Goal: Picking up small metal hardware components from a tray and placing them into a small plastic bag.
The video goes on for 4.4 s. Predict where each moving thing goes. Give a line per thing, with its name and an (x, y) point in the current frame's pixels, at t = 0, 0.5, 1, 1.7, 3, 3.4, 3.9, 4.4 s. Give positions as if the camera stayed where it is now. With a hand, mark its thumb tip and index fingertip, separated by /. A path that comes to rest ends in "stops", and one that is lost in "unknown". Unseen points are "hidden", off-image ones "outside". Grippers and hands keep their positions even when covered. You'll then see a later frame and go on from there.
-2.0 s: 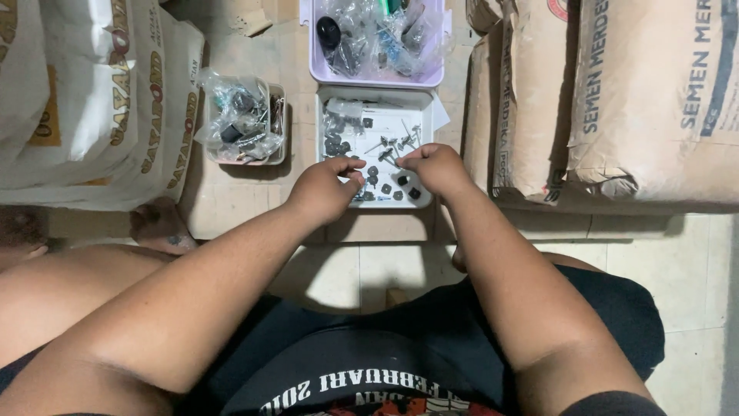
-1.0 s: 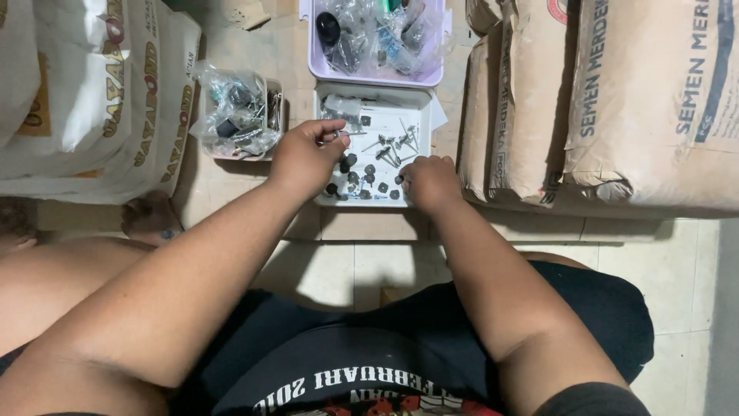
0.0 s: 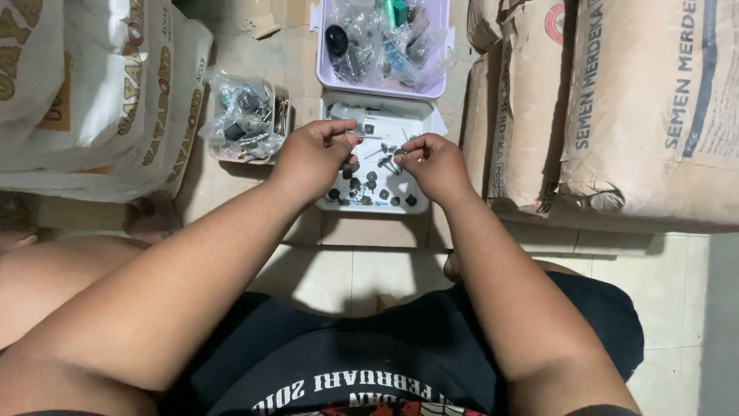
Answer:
thin metal nail: (366, 138) (381, 142) (380, 143) (376, 144) (371, 157) hidden hidden hidden
black square washer: (400, 151) (399, 139) (394, 141) (388, 143) (368, 158) hidden hidden hidden
left hand: (351, 140)/(352, 128) (362, 143)/(367, 129) (361, 143)/(368, 129) (356, 145)/(361, 132) (353, 157)/(363, 149) (348, 160)/(353, 148) (346, 174)/(349, 167) (337, 168)/(341, 161)
right hand: (401, 162)/(404, 152) (404, 145)/(406, 130) (400, 146)/(403, 131) (393, 143)/(388, 130) (379, 166)/(371, 154) (406, 150)/(402, 145) (416, 165)/(420, 158) (400, 199)/(397, 192)

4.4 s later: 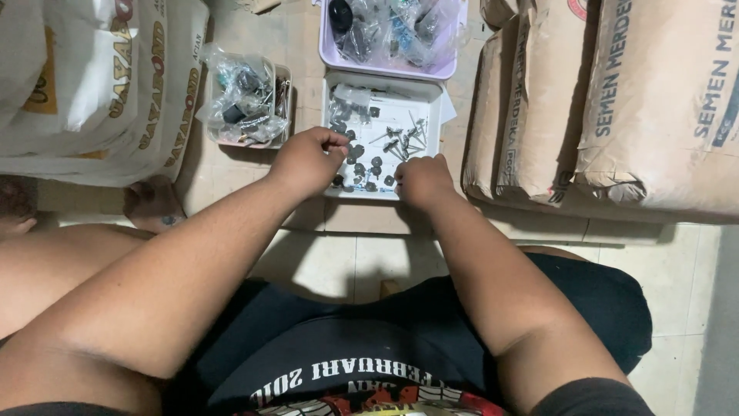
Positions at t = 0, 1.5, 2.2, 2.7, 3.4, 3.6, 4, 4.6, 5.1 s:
black square washer: (400, 188) hidden hidden hidden (380, 141) (385, 146) (391, 150) (382, 147) (382, 144)
thin metal nail: hidden hidden hidden hidden (396, 128) (399, 129) (398, 132) (386, 150) (370, 154)
left hand: (339, 153)/(344, 145) (348, 158)/(352, 160) (346, 155)/(351, 158) (348, 154)/(353, 155) (367, 146)/(372, 140) (372, 148)/(379, 141) (376, 151)/(381, 144) (369, 148)/(374, 141) (361, 150)/(365, 142)
right hand: (403, 186)/(400, 179) (406, 142)/(406, 134) (393, 129)/(399, 113) (415, 131)/(410, 128) (405, 119)/(403, 109) (409, 116)/(408, 107) (406, 120)/(406, 113) (387, 139)/(387, 127) (383, 151)/(380, 130)

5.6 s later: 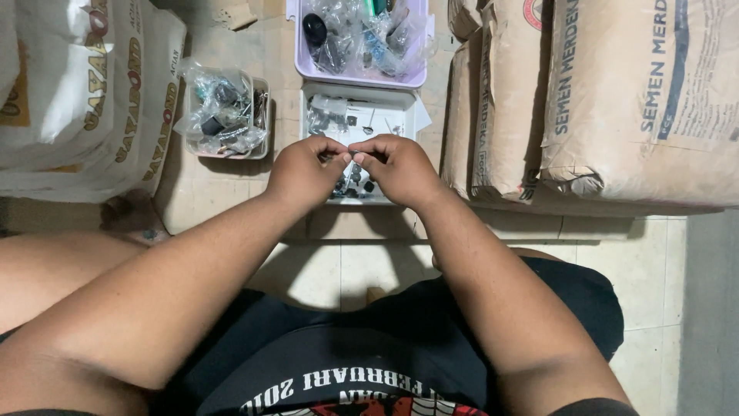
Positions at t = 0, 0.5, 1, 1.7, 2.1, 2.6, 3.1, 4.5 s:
left hand: (340, 162)/(343, 156) (340, 163)/(345, 160) (336, 170)/(338, 170) (339, 194)/(339, 191) (337, 194)/(338, 191) (335, 193)/(336, 188) (346, 175)/(349, 152) (325, 148)/(327, 140)
right hand: (361, 160)/(356, 151) (365, 158)/(358, 150) (360, 168)/(352, 166) (397, 158)/(393, 162) (413, 147)/(409, 146) (406, 149)/(409, 147) (373, 160)/(372, 162) (375, 157)/(371, 155)

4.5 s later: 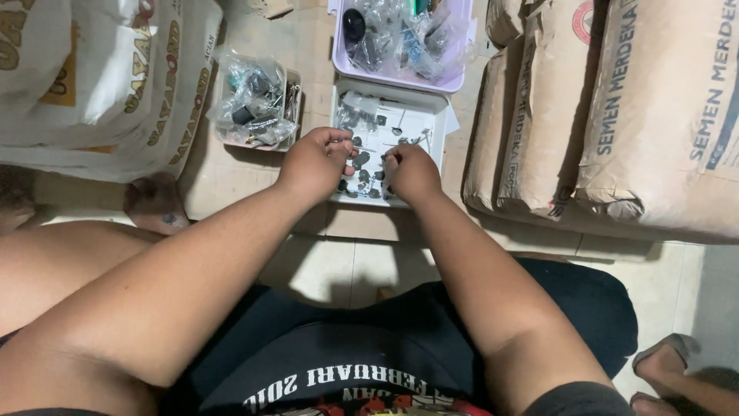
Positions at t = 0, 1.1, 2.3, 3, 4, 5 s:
black square washer: hidden (384, 155) (375, 153) (364, 163) hidden hidden
thin metal nail: (350, 148) (368, 154) (367, 154) (362, 164) hidden hidden
left hand: (347, 148)/(349, 141) (356, 151)/(356, 144) (357, 155)/(360, 155) (351, 156)/(360, 158) (350, 178)/(347, 170) (348, 189)/(344, 183)
right hand: (393, 160)/(389, 158) (392, 159)/(388, 148) (384, 155)/(375, 145) (365, 173)/(360, 152) (388, 175)/(388, 181) (425, 154)/(427, 153)

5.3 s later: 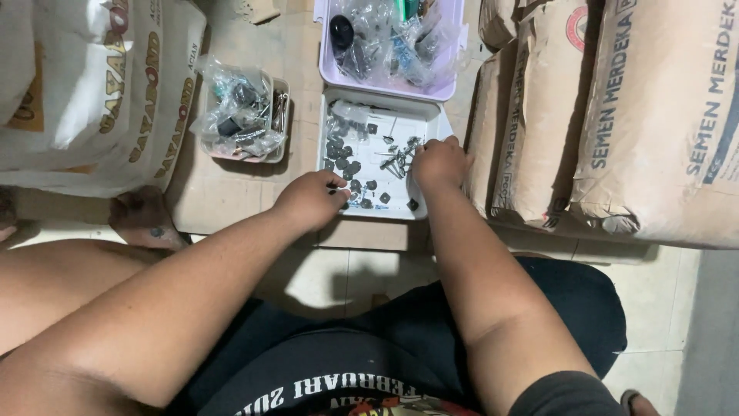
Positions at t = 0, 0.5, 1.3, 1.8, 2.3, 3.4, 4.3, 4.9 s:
thin metal nail: hidden hidden (361, 172) (360, 174) (336, 160) (330, 158) (339, 154) (348, 134)
left hand: (343, 195)/(339, 188) (343, 197)/(341, 190) (351, 175)/(353, 155) (347, 175)/(349, 168) (327, 164)/(324, 155) (321, 163)/(319, 154) (323, 163)/(322, 153) (331, 147)/(327, 134)
right hand: (423, 148)/(428, 150) (423, 151)/(427, 152) (369, 180)/(368, 177) (371, 173)/(368, 168) (390, 194)/(386, 187) (370, 186)/(368, 171) (359, 157)/(360, 150) (379, 133)/(375, 129)

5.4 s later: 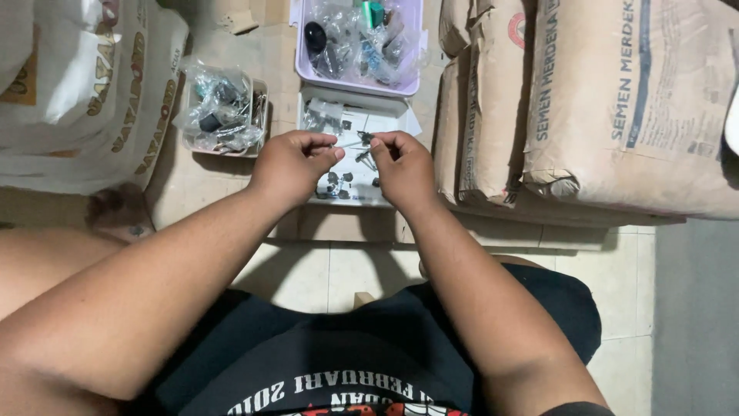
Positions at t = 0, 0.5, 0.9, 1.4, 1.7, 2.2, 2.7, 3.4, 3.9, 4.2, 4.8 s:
thin metal nail: (350, 144) (354, 147) (352, 154) (353, 161) (353, 163) (349, 156) (344, 160) (352, 154) hidden hidden hidden
black square washer: (366, 138) (367, 142) (362, 153) (362, 159) (357, 152) (353, 150) (346, 161) (357, 156) hidden hidden hidden
left hand: (333, 158)/(330, 145) (339, 160)/(336, 147) (340, 166)/(342, 148) (343, 174)/(346, 156) (343, 189)/(347, 179) (344, 185)/(346, 147) (345, 176)/(339, 161) (347, 148)/(347, 138) (321, 151)/(321, 147) (318, 166)/(317, 162) (330, 223)/(332, 207)
right hand: (380, 143)/(374, 140) (377, 147)/(374, 142) (367, 159)/(365, 160) (370, 166)/(366, 169) (366, 158)/(363, 161) (360, 154)/(358, 154) (357, 164)/(348, 160) (368, 162)/(363, 155) (402, 161)/(399, 158) (403, 172)/(399, 173) (343, 142)/(340, 128)

